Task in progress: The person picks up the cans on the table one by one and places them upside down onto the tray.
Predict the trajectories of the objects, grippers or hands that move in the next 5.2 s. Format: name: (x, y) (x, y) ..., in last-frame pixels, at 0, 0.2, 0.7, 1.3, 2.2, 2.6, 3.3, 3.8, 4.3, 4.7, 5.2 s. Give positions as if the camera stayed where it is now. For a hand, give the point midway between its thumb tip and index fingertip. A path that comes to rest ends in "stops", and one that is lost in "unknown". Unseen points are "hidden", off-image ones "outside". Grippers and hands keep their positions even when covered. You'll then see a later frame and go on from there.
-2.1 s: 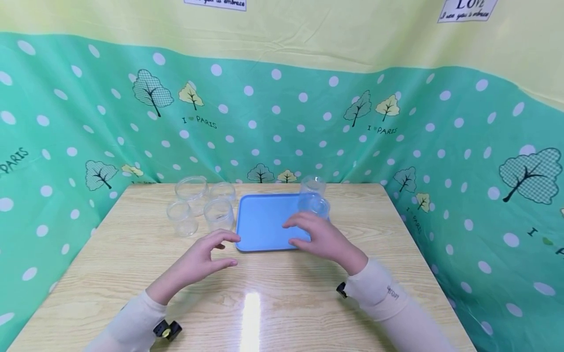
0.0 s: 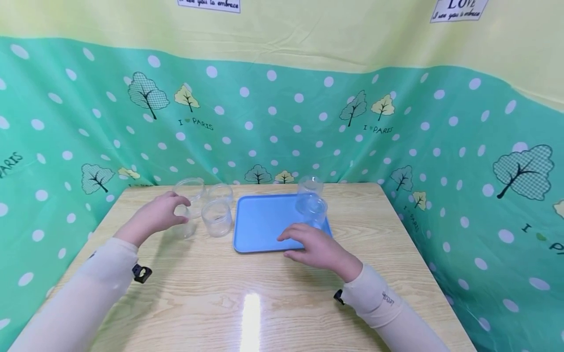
narrow clear plastic can: (181, 221) (180, 221) (181, 221) (185, 225) (202, 234) (218, 235) (239, 226) (249, 226) (258, 226) (262, 227) (265, 228)
left hand: (183, 214) (183, 216) (183, 217) (182, 221) (192, 230) (209, 233) (219, 224) (230, 223) (238, 225) (242, 225) (245, 227)
right hand: (278, 251) (278, 250) (278, 250) (281, 250) (286, 246) (285, 244) (284, 239) (282, 232) (280, 229) stops

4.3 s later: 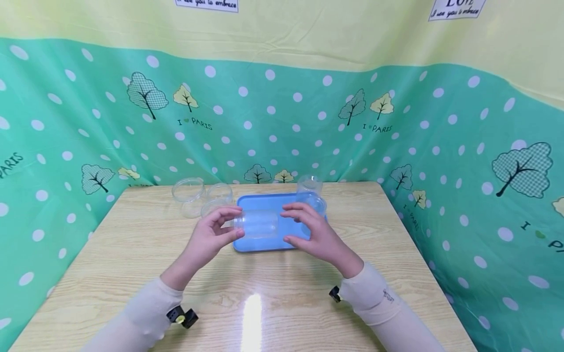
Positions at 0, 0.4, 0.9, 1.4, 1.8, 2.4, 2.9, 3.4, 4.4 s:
narrow clear plastic can: (256, 225) (260, 226) (264, 227) (264, 228) (264, 228) (265, 227) (269, 223) (271, 211) (278, 189)
left hand: (237, 224) (241, 225) (244, 226) (244, 226) (243, 226) (240, 227) (236, 230) (236, 238) (241, 250)
right hand: (279, 228) (277, 229) (275, 230) (275, 230) (274, 230) (277, 229) (281, 226) (284, 213) (282, 186)

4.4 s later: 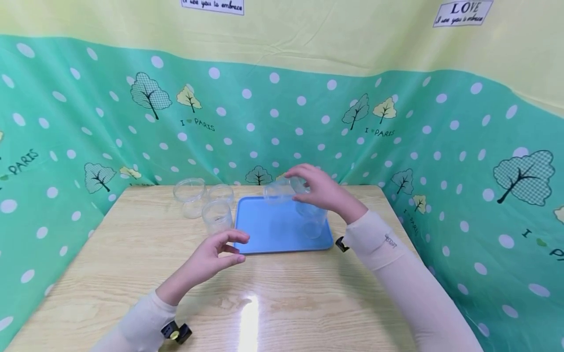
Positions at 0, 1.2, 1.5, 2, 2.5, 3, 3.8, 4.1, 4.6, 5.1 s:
left hand: (242, 251) (248, 262) stops
right hand: (285, 188) (276, 188) (275, 191) (273, 192) (273, 193) (272, 193) (266, 183) (274, 172) (289, 185) (295, 218)

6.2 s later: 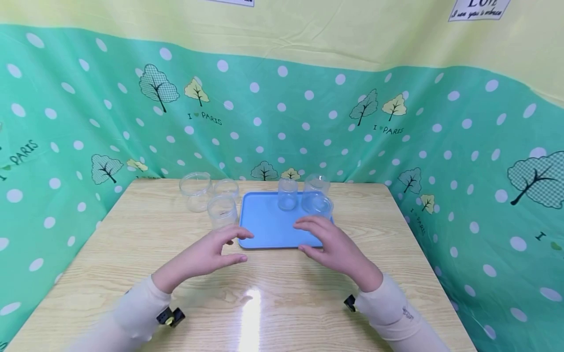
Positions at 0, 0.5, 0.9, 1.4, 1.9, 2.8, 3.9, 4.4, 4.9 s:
wide clear plastic can: (223, 212) (223, 212) (223, 212) (223, 212) (225, 214) (226, 214) (224, 210) (227, 215) (234, 218)
left hand: (247, 249) (232, 215) (231, 208) (231, 209) (229, 213) (226, 215) (220, 210) (221, 214) (226, 220)

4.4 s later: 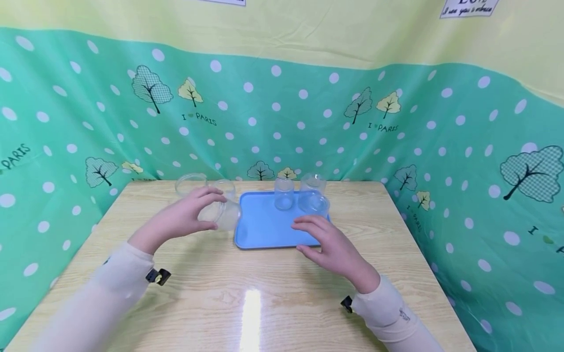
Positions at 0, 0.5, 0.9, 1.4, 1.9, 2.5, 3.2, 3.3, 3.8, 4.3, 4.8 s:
wide clear plastic can: (221, 215) (228, 218) (234, 222) (243, 227) (250, 228) (259, 232) (265, 231) stops
left hand: (216, 215) (221, 221) (224, 224) (231, 229) (237, 230) (245, 233) stops
right hand: (291, 239) (292, 238) (291, 236) (288, 234) (285, 233) (280, 234) (279, 234) (279, 234) (276, 236) stops

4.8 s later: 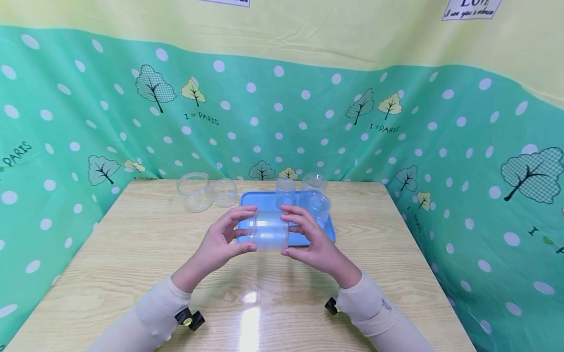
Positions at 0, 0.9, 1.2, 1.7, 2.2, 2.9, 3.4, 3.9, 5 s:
wide clear plastic can: (269, 231) (270, 230) (272, 228) (281, 215) (286, 205) (283, 202) (283, 212) (283, 217) (286, 220)
left hand: (250, 232) (247, 233) (242, 233) (242, 241) (242, 246) (243, 252) stops
right hand: (278, 238) (281, 237) (285, 234) (291, 218) (289, 205) (280, 202) (277, 210) (278, 214) (279, 219)

